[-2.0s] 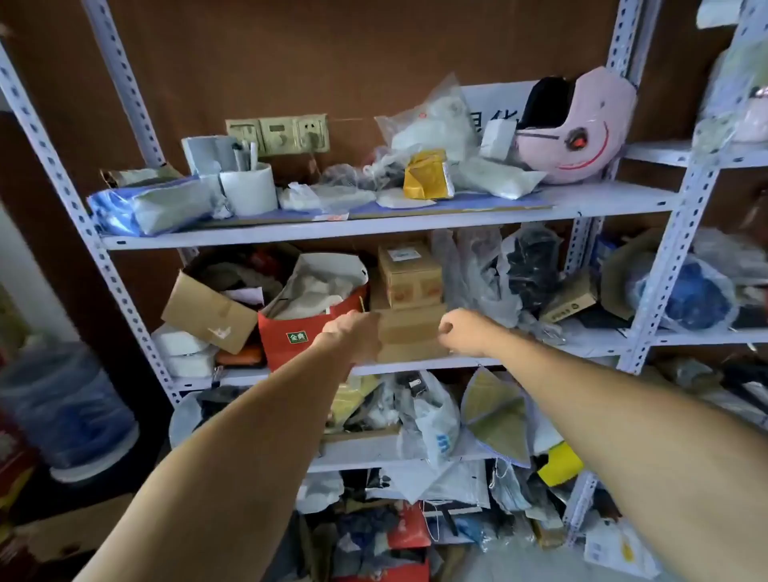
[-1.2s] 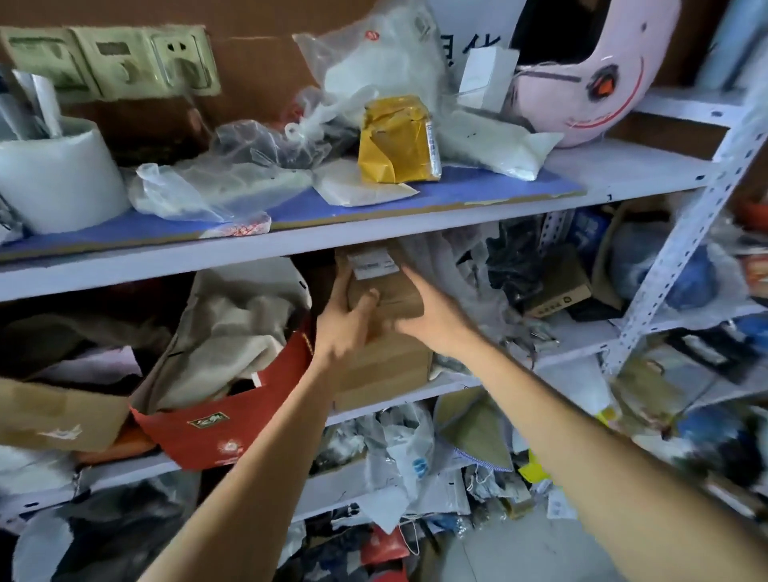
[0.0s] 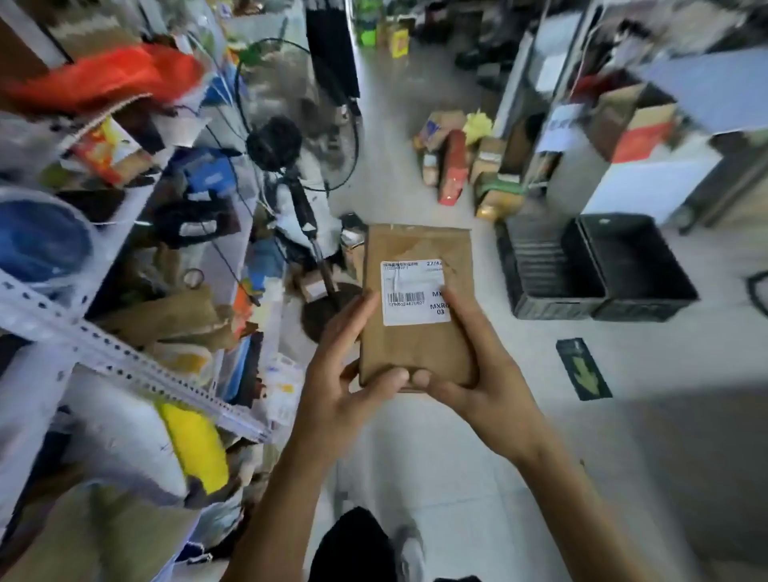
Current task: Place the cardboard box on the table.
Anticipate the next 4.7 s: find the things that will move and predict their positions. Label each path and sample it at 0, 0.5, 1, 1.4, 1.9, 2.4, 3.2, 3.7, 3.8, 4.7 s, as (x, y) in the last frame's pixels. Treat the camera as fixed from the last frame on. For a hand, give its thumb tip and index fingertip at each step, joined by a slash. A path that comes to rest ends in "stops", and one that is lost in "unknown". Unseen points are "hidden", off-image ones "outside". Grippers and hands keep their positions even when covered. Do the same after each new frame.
small sealed cardboard box: (418, 306) (614, 213) outside outside outside outside outside outside outside outside
left hand: (401, 368)/(375, 293) (578, 238)/(606, 172) outside outside outside outside outside outside outside outside
right hand: (413, 373)/(444, 286) (598, 242)/(652, 196) outside outside outside outside outside outside outside outside

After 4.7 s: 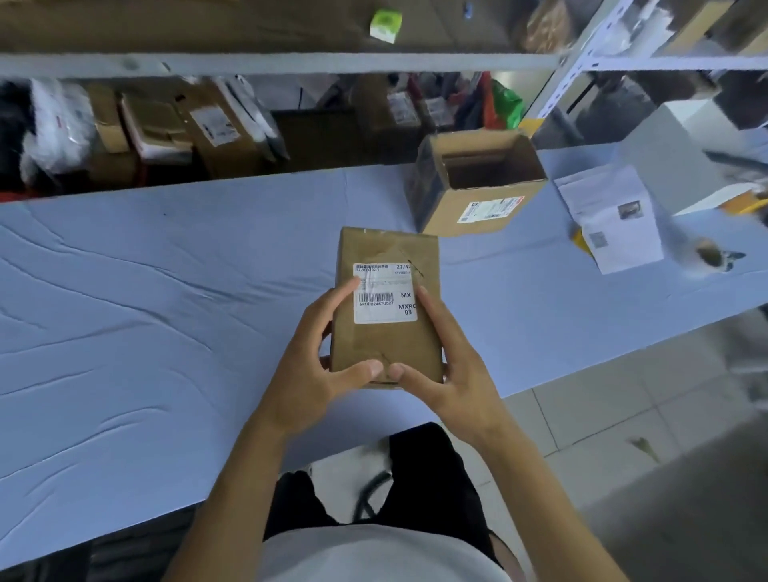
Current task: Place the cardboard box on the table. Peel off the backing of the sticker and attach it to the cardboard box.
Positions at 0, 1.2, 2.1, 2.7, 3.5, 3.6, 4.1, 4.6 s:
small sealed cardboard box: (386, 307) (363, 361) (305, 298) stops
yellow and red fragile sticker: hidden (412, 320) (412, 320) (412, 320) (407, 298) (409, 299) (397, 365) (383, 373)
left hand: (379, 363)/(361, 280) (403, 418)/(387, 384) (296, 356)/(293, 324) (334, 352)/(323, 337) (389, 293)/(383, 286) (388, 295)/(383, 289) (378, 346)/(380, 349) (361, 355)/(353, 352)
right hand: (389, 361)/(417, 285) (394, 416)/(386, 355) (349, 335)/(344, 302) (395, 313)/(403, 289) (406, 283)/(417, 295) (410, 284)/(415, 293) (389, 343)/(398, 352) (385, 349)/(385, 358)

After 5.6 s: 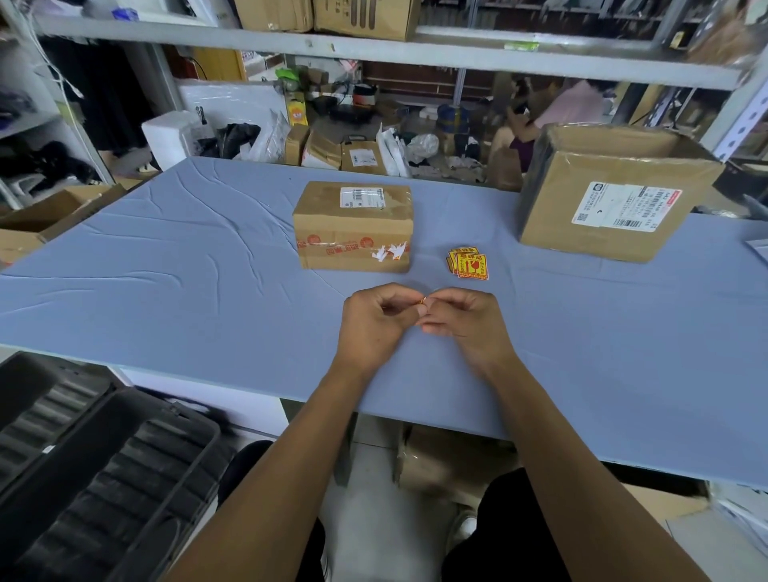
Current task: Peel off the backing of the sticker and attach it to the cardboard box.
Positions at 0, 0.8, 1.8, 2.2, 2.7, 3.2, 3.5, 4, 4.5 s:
yellow and red fragile sticker: (422, 302) (415, 310) (422, 309) (415, 309) (425, 304) (416, 303) (408, 314) (403, 298) (390, 251)
white sticker backing paper: hidden (423, 294) (426, 296) (419, 306) (478, 303) (427, 316) hidden hidden hidden
left hand: (420, 307)/(420, 301) (412, 303)/(414, 307) (416, 308)/(420, 306) (400, 304)/(411, 312) (397, 291)/(401, 308) (393, 302)/(401, 300) (393, 304)/(398, 297) (387, 291)/(388, 287) (373, 243)/(357, 241)
right hand: (426, 303)/(420, 304) (421, 312)/(410, 315) (428, 302)/(423, 305) (424, 307)/(417, 314) (499, 307)/(494, 318) (427, 299)/(423, 312) (424, 308)/(422, 307) (416, 291)/(416, 295) (403, 245)/(408, 252)

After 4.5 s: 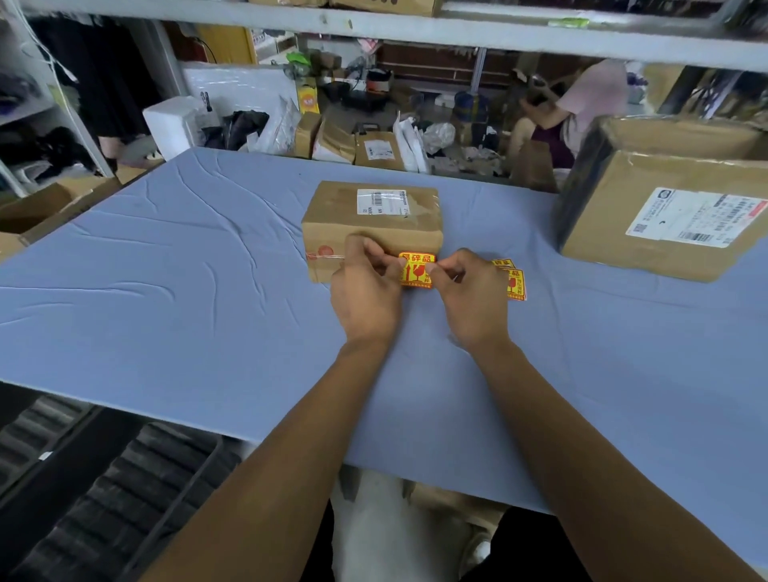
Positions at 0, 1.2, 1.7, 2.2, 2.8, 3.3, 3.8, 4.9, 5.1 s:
left hand: (395, 258)/(377, 257) (399, 267)/(400, 253) (403, 259)/(391, 250) (397, 261)/(397, 265) (403, 246)/(396, 253) (409, 243)/(394, 254) (407, 231)/(375, 216) (405, 237)/(372, 213) (408, 260)/(373, 218)
right hand: (430, 261)/(435, 269) (427, 269)/(434, 277) (436, 266)/(436, 276) (432, 269)/(432, 278) (428, 248)/(443, 262) (429, 252)/(450, 272) (419, 246)/(431, 215) (421, 246)/(431, 218) (424, 243)/(434, 223)

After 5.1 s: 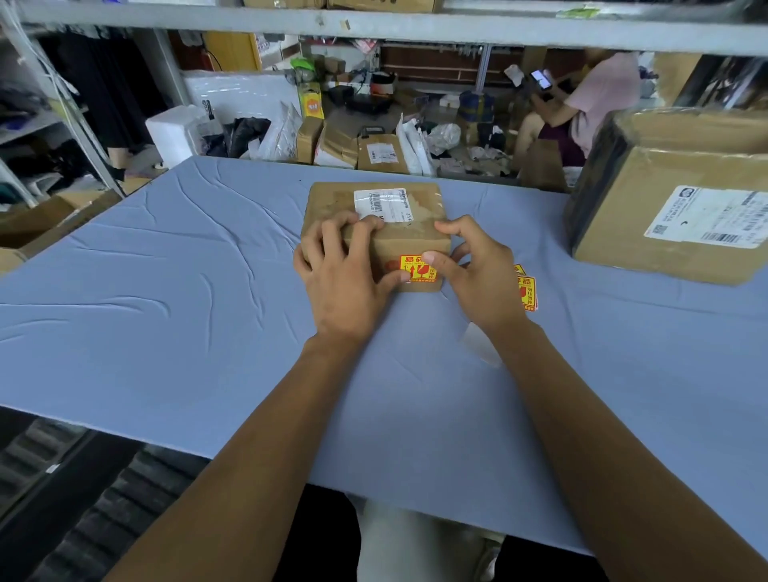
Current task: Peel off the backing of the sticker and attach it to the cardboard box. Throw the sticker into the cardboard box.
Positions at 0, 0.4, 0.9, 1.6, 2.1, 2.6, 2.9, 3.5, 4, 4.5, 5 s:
small sealed cardboard box: (377, 233) (371, 262) (369, 259) stops
yellow and red fragile sticker: (418, 269) (418, 299) (410, 290) stops
white sticker backing paper: (481, 344) hidden hidden (466, 365) (473, 379) (478, 374) (481, 376) (494, 371) (480, 387) (602, 242) (726, 94)
left hand: (410, 269)/(372, 225) (416, 298)/(376, 242) (397, 322)/(372, 264) (458, 360)/(471, 368) (462, 367)/(470, 363) (474, 365)/(478, 371) (476, 371)/(493, 381) (491, 381)/(497, 380) (480, 377)/(489, 392) (600, 267)/(583, 289) (760, 70)/(737, 71)
right hand: (427, 251)/(438, 228) (422, 285)/(437, 253) (454, 329)/(480, 272) (479, 403)/(477, 388) (489, 400)/(489, 391) (491, 393)/(493, 385) (491, 380)/(502, 381) (497, 376)/(506, 387) (488, 398)/(500, 398) (666, 271)/(639, 282) outside

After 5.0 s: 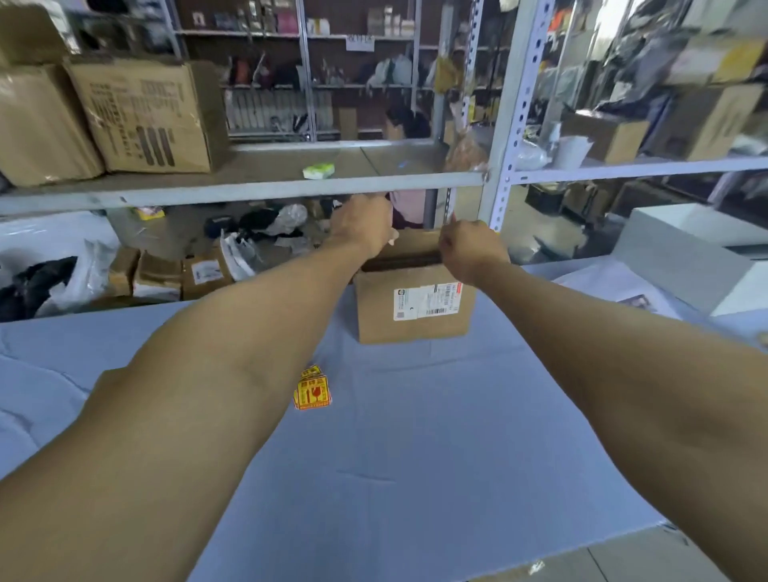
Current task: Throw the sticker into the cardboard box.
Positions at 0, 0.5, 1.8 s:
small sealed cardboard box: (159, 422) (159, 422) (293, 485)
yellow and red fragile sticker: (210, 431) (210, 431) (345, 499)
left hand: (393, 231)/(386, 229) (281, 293)/(288, 307) (243, 550)/(238, 454)
right hand: (453, 240)/(448, 253) (357, 276)/(360, 289) (357, 510)/(346, 432)

